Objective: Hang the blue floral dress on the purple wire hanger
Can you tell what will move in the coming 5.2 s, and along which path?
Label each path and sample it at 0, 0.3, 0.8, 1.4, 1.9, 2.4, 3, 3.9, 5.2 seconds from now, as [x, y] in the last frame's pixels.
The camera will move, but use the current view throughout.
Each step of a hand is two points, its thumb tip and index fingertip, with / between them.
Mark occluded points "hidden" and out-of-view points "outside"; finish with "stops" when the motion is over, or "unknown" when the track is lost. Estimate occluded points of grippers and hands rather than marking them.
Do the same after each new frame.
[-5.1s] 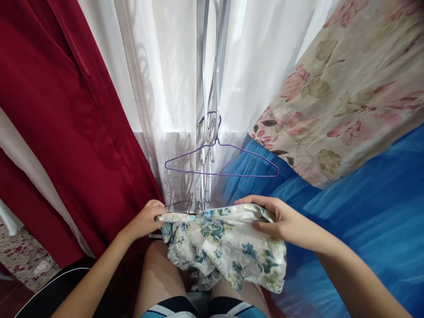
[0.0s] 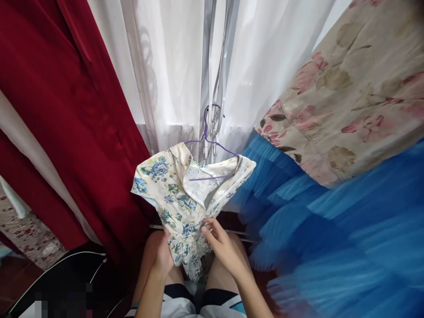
blue floral dress: [185, 205] [187, 207] [195, 205] [198, 200] [201, 200] [204, 208] [212, 201] [229, 253] [206, 201]
purple wire hanger: [206, 150] [206, 150] [206, 150] [206, 150] [206, 150] [206, 150] [206, 150] [206, 150] [198, 154]
left hand: [177, 228]/[180, 216] [189, 230]/[185, 218] [182, 226]/[174, 216] [206, 250]/[204, 258] [210, 259]/[210, 265] [207, 163]/[208, 166] [162, 177]/[164, 177] [209, 248]/[210, 246] [152, 168]/[155, 167]
right hand: [206, 229]/[205, 227] [203, 220]/[206, 227] [208, 227]/[209, 238] [211, 200]/[213, 215] [212, 161]/[210, 169] [209, 170]/[212, 177] [216, 207]/[218, 214] [250, 228]/[250, 231] [237, 165]/[231, 160]

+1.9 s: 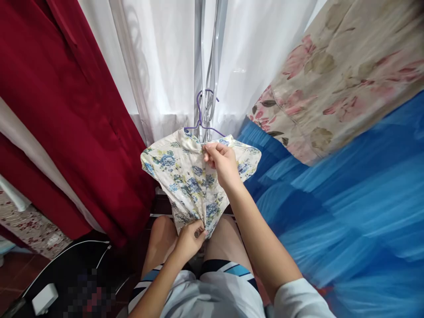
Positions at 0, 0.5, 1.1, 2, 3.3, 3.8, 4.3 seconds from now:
blue floral dress: [197, 181] [200, 185] [207, 182] [223, 223] [202, 181] [198, 191] [204, 191]
left hand: [206, 232]/[206, 237] [203, 144]/[203, 148] [159, 163]/[161, 163] [206, 221]/[207, 220] [149, 154]/[152, 153] [159, 133]/[156, 136] [167, 145]/[163, 154]
right hand: [206, 142]/[205, 151] [205, 151]/[207, 158] [211, 187]/[213, 193] [240, 201]/[240, 203] [230, 146]/[225, 142] unknown

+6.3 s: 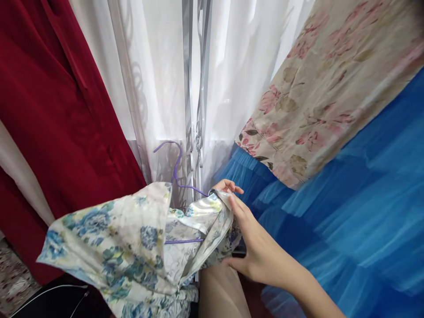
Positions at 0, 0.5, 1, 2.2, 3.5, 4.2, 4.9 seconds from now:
blue floral dress: [146, 252] [151, 243] [190, 195] [198, 211] [200, 200] [198, 211] [205, 200]
purple wire hanger: hidden [192, 197] [209, 151] [203, 160] stops
right hand: [223, 255]/[229, 199] [215, 237]/[222, 199] [236, 186]/[235, 153] [202, 238]/[204, 250] [206, 168]/[206, 178] [209, 177]/[210, 185] [209, 202]/[213, 211]

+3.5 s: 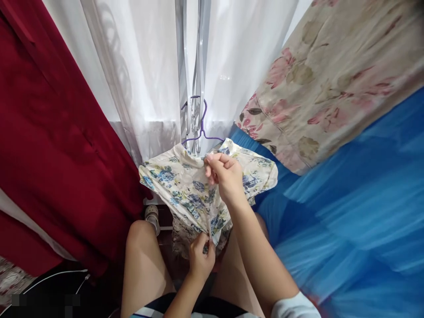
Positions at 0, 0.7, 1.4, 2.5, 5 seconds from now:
blue floral dress: [199, 190] [199, 206] [205, 189] [231, 228] [197, 197]
left hand: [209, 241]/[210, 248] [200, 175]/[205, 161] [136, 159]/[139, 163] [212, 234]/[217, 234] unknown
right hand: [208, 155]/[207, 166] [212, 166]/[212, 175] [210, 193]/[214, 202] [204, 242]/[198, 235] [243, 160]/[240, 152]

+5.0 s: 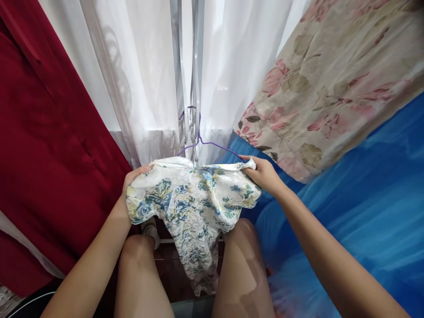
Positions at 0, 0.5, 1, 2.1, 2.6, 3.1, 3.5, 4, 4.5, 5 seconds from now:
blue floral dress: [195, 208] [193, 211] [190, 216] hidden hidden [173, 217] [174, 209] [182, 202] stops
purple wire hanger: [200, 151] [198, 151] [194, 152] hidden hidden [181, 156] stops

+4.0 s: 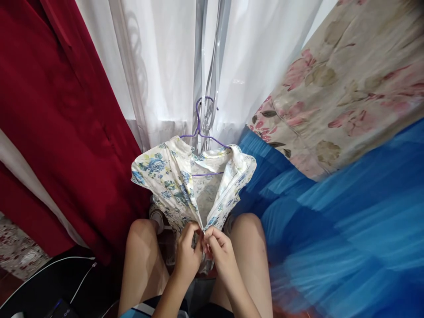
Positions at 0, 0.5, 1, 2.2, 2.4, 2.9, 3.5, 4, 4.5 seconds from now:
blue floral dress: [192, 190] [190, 189] [190, 189] [194, 179] [195, 184] [214, 234] [234, 223] [217, 191] [210, 190]
left hand: [200, 236]/[203, 236] [196, 236]/[198, 242] [197, 235]/[198, 241] [145, 138]/[148, 140] [130, 158]/[134, 160] [213, 200]/[215, 204] [213, 226]/[211, 231] [175, 197]/[178, 198] [144, 170]/[148, 167]
right hand: [205, 236]/[207, 247] [196, 232]/[200, 244] [202, 223]/[205, 234] [198, 176]/[203, 185] [202, 189]/[207, 198] [209, 231]/[208, 219] [253, 183]/[256, 184] [232, 151]/[232, 153] [234, 154]/[234, 153]

